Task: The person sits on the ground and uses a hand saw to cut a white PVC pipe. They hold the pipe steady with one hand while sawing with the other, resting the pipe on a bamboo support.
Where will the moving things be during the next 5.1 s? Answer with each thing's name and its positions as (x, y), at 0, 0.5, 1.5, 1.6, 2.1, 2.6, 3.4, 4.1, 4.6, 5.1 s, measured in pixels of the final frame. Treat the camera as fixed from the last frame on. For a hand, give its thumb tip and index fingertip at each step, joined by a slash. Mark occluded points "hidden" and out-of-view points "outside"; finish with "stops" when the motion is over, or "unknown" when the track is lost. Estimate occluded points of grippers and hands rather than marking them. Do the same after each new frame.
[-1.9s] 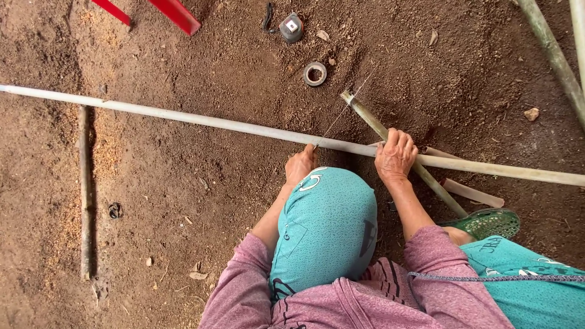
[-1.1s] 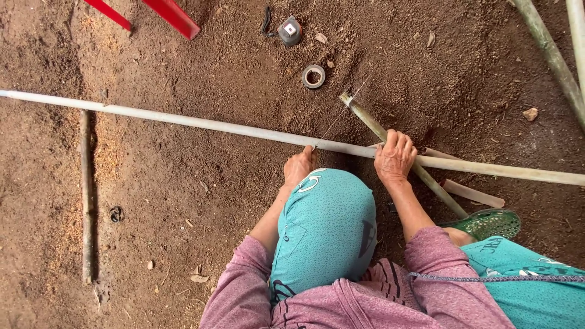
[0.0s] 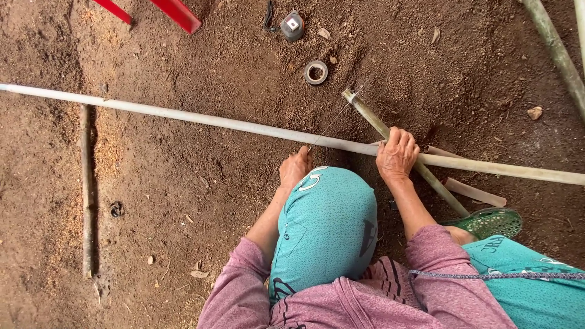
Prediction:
thin metal hand saw: (338, 116) (342, 113) (349, 104) (345, 109) (348, 106) (352, 101) (341, 112) stops
left hand: (310, 156)/(306, 160) (314, 155)/(311, 159) (318, 145)/(316, 150) (314, 152)/(311, 156) (317, 148)/(315, 150) (322, 146)/(318, 149) (313, 154)/(310, 158) (310, 153)/(307, 157) (313, 157)/(310, 159) (312, 158)/(309, 160)

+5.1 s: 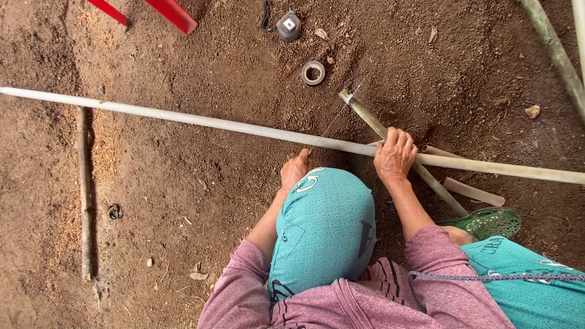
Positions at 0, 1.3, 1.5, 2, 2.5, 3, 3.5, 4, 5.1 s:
thin metal hand saw: (336, 116) (341, 112) (341, 112) (347, 105) (346, 107) (339, 114) (331, 123) (329, 125) (336, 117)
left hand: (311, 159)/(308, 162) (316, 156)/(312, 160) (316, 156)/(312, 162) (316, 147)/(313, 149) (314, 151)/(310, 156) (310, 156)/(307, 161) (308, 166)/(304, 170) (305, 167)/(301, 169) (308, 160)/(306, 161)

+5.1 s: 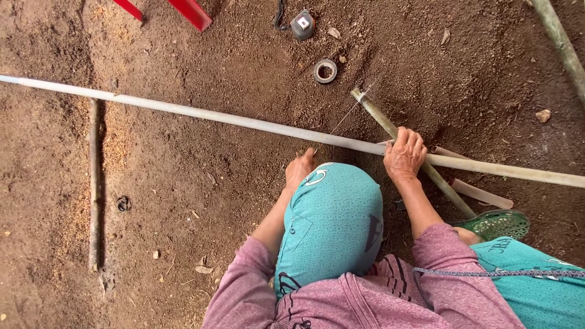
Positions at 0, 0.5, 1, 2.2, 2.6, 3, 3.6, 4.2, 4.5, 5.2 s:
thin metal hand saw: (345, 117) (353, 109) (358, 104) (359, 101) (340, 121) (357, 101) (358, 101) (358, 101) (348, 111) (366, 91)
left hand: (315, 159)/(313, 161) (324, 153)/(320, 156) (327, 148)/(322, 152) (329, 139)/(325, 144) (313, 163)/(309, 166) (328, 142)/(324, 147) (327, 140)/(324, 147) (327, 141)/(324, 147) (318, 151)/(314, 154) (332, 135)/(330, 139)

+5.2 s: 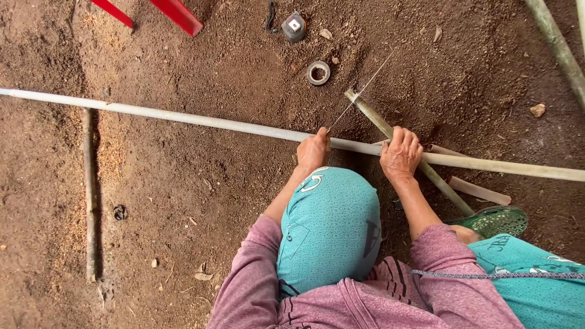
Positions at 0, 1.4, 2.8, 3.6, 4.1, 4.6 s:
thin metal hand saw: (361, 91) (343, 107) (351, 100) (356, 93) (362, 88) (348, 96)
left hand: (328, 136)/(326, 140) (313, 150)/(311, 152) (321, 142)/(318, 145) (322, 138)/(320, 141) (328, 130)/(325, 135) (321, 134)/(316, 138)

